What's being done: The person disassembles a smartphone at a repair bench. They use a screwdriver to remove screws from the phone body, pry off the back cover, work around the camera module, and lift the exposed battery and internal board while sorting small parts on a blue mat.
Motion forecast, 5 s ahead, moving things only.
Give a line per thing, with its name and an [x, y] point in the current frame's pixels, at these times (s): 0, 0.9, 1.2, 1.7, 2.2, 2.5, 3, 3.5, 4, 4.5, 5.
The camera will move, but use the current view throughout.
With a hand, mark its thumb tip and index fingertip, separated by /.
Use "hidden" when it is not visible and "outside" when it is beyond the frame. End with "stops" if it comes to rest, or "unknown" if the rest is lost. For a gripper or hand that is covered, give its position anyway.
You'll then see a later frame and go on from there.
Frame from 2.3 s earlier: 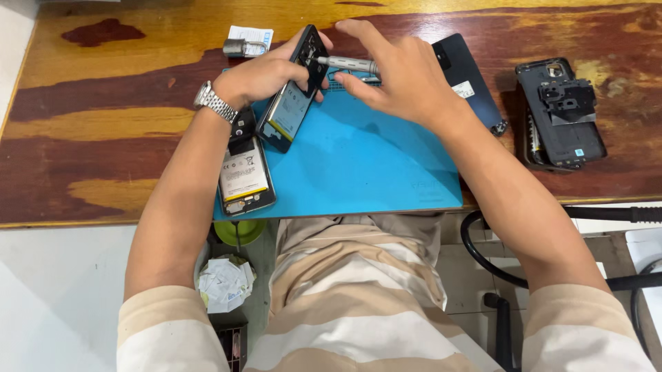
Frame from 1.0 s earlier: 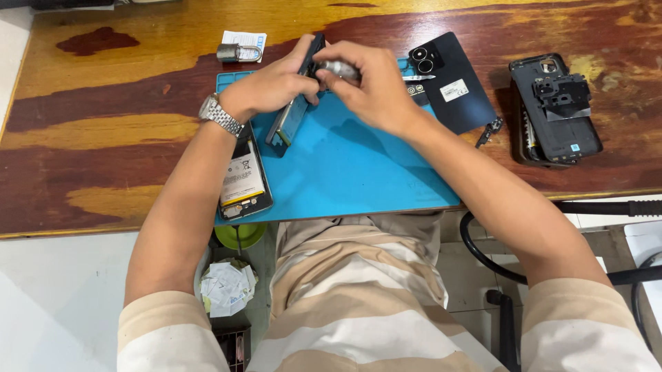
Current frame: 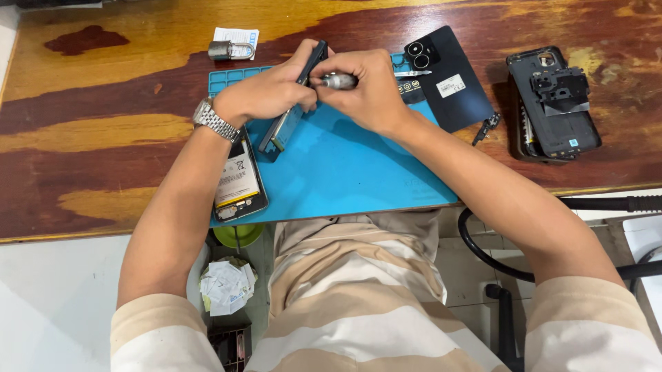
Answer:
opened black smartphone: [293, 100] [309, 99] [309, 98] [296, 92] [296, 93] [294, 94] [287, 91] [286, 92] [290, 94] stops
silver precision screwdriver: [338, 81] [345, 92] [345, 88] [355, 75] [360, 75] [361, 74] [357, 56] stops
left hand: [310, 101]/[328, 60] [320, 110]/[335, 36] [321, 109]/[336, 38] [304, 98]/[325, 39] [303, 100]/[330, 44] [298, 99]/[330, 46] [304, 91]/[330, 49] [299, 89]/[328, 43] [305, 91]/[327, 45] [309, 83]/[328, 46] [308, 84]/[328, 45]
right hand: [318, 85]/[314, 71] [319, 83]/[327, 69] [320, 87]/[329, 68] [361, 92]/[357, 71] [363, 93]/[361, 81] [361, 92]/[361, 77] [361, 68]/[355, 59] [345, 59]/[347, 48] [343, 51]/[350, 48] [336, 59]/[347, 33] [354, 75]/[351, 33]

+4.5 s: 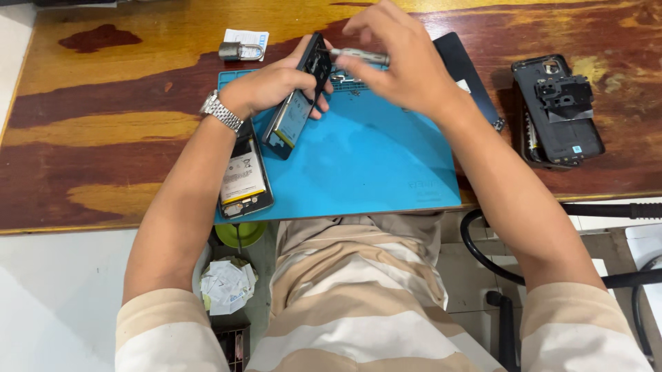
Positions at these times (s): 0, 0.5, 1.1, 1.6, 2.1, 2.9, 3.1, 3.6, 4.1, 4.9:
opened black smartphone: [297, 95] [299, 94] [298, 94] [301, 97] [300, 98] [306, 106] [308, 105] [307, 107] [303, 99] [298, 97]
silver precision screwdriver: [361, 56] [362, 56] [362, 55] [354, 47] [351, 58] [352, 57] [353, 55] [347, 60] [374, 62] [372, 64]
left hand: [315, 85]/[335, 49] [314, 86]/[336, 48] [312, 86]/[335, 47] [317, 89]/[338, 51] [321, 95]/[337, 59] [327, 100]/[337, 63] [330, 97]/[339, 61] [330, 97]/[337, 62] [318, 91]/[343, 57] [310, 93]/[346, 57]
right hand: [343, 62]/[355, 37] [361, 79]/[359, 37] [367, 77]/[352, 36] [343, 57]/[351, 48] [328, 70]/[327, 61] [333, 62]/[338, 65] [336, 64]/[339, 67] [332, 67]/[340, 58] [372, 86]/[374, 76] [371, 78]/[370, 66]

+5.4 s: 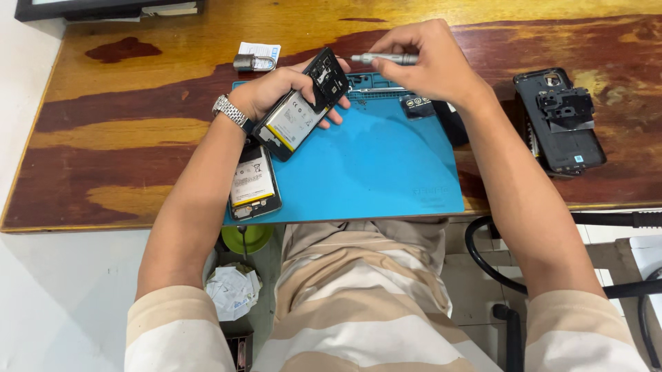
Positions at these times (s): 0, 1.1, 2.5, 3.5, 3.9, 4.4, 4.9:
opened black smartphone: [302, 103] [311, 110] [304, 106] [312, 115] [317, 117] [326, 117] [328, 118]
silver precision screwdriver: [385, 59] [376, 60] [375, 49] [365, 56] [360, 60] [370, 55] [372, 53]
left hand: [309, 99]/[347, 70] [321, 98]/[343, 70] [313, 100]/[344, 69] [335, 106]/[348, 71] [337, 106]/[333, 60] [345, 111]/[346, 75] [347, 110]/[346, 74]
right hand: [378, 62]/[376, 54] [363, 73]/[380, 49] [363, 59]/[389, 62] [347, 67]/[351, 70] [352, 67]/[359, 70] [358, 69]/[356, 78] [357, 68]/[356, 78]

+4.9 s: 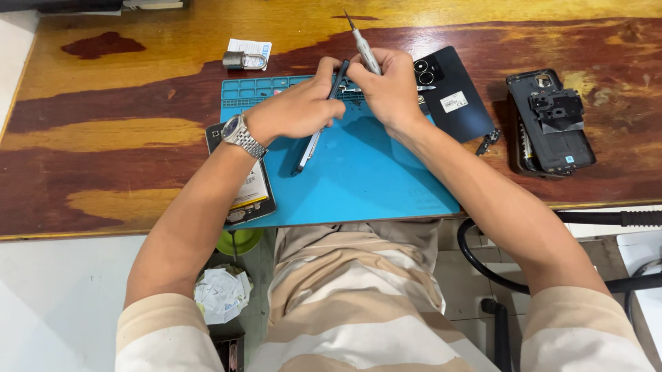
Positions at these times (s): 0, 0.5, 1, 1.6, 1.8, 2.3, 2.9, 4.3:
opened black smartphone: [321, 118] [306, 108] [306, 105] [305, 101] [303, 102] [303, 103] [303, 104] [302, 79]
silver precision screwdriver: [365, 52] [370, 68] [367, 84] [392, 50] [389, 54] [375, 74] [372, 77] [368, 78]
left hand: [340, 110]/[338, 73] [328, 95]/[344, 69] [326, 90]/[346, 68] [314, 93]/[353, 57] [315, 92]/[354, 61] [310, 91]/[352, 63] [308, 92]/[351, 65] [327, 31]/[310, 30]
right hand: [350, 66]/[349, 77] [371, 90]/[373, 89] [371, 103]/[371, 97] [406, 47]/[406, 56] [400, 55]/[399, 53] [378, 79]/[374, 69] [374, 84]/[374, 71] [378, 96]/[381, 84]

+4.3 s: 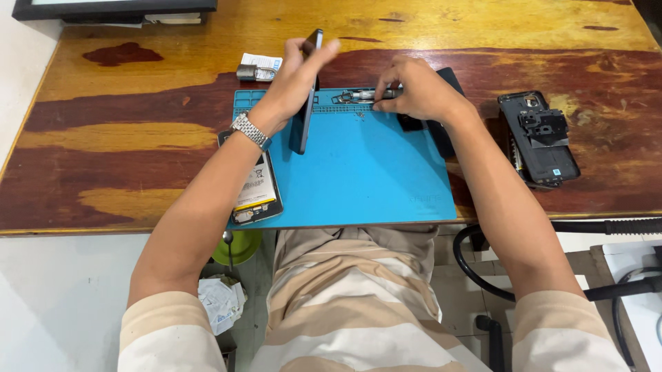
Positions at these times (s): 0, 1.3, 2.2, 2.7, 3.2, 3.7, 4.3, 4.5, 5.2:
opened black smartphone: [307, 93] [308, 92] [308, 95] [308, 94] [321, 77] [311, 83] [297, 91] [297, 88] [291, 81]
thin metal spudger: [366, 102] [366, 102] [389, 106] [374, 71] [360, 79] [346, 95] [409, 119] [406, 149] [402, 162]
left hand: [332, 49]/[316, 49] [309, 36]/[317, 41] [316, 35]/[315, 59] [315, 37]/[318, 44] [309, 28]/[321, 34] [264, 11]/[331, 32] [282, 17]/[302, 49] [275, 14]/[297, 49] [253, 19]/[292, 48]
right hand: [378, 111]/[381, 101] [377, 107]/[379, 97] [381, 98]/[383, 89] [377, 72]/[380, 72] [336, 101]/[345, 108] [330, 110]/[346, 120] [383, 118]/[386, 116] [389, 148]/[390, 140] [413, 134]/[408, 104]

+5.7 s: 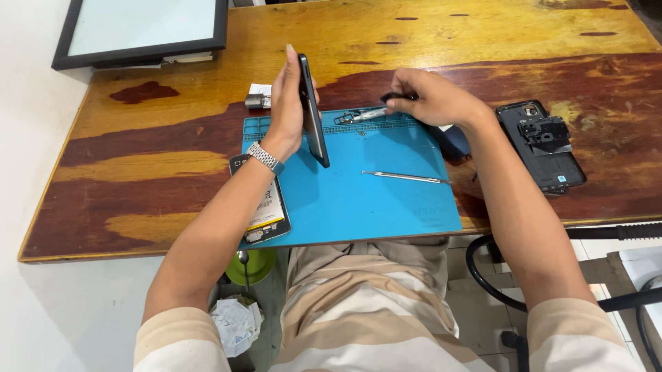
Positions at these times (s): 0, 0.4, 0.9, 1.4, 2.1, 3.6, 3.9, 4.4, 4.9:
opened black smartphone: [314, 112] [321, 113] [326, 115] [269, 89] [251, 79] [317, 117] [322, 119] [327, 121] [328, 122]
silver precision screwdriver: [372, 114] [365, 101] [353, 79] [316, 71] hidden [332, 133] [332, 133] hidden hidden
black pry card with yellow icons: [398, 98] [367, 95] [366, 96] [335, 58] [313, 113] [346, 93] [354, 103] [360, 101] [364, 100]
left hand: [288, 56]/[306, 84] [317, 67]/[325, 75] [330, 75]/[329, 78] [221, 34]/[257, 67] [198, 33]/[235, 52] [297, 56]/[316, 84] [309, 59]/[323, 86] [323, 62]/[331, 84] [326, 71]/[331, 84]
right hand: [388, 103]/[399, 97] [354, 97]/[352, 104] [351, 95]/[346, 101] [314, 64]/[314, 50] [314, 130]/[311, 124] [333, 98]/[330, 94] [342, 105]/[340, 108] [347, 98]/[347, 104] [349, 98]/[352, 109]

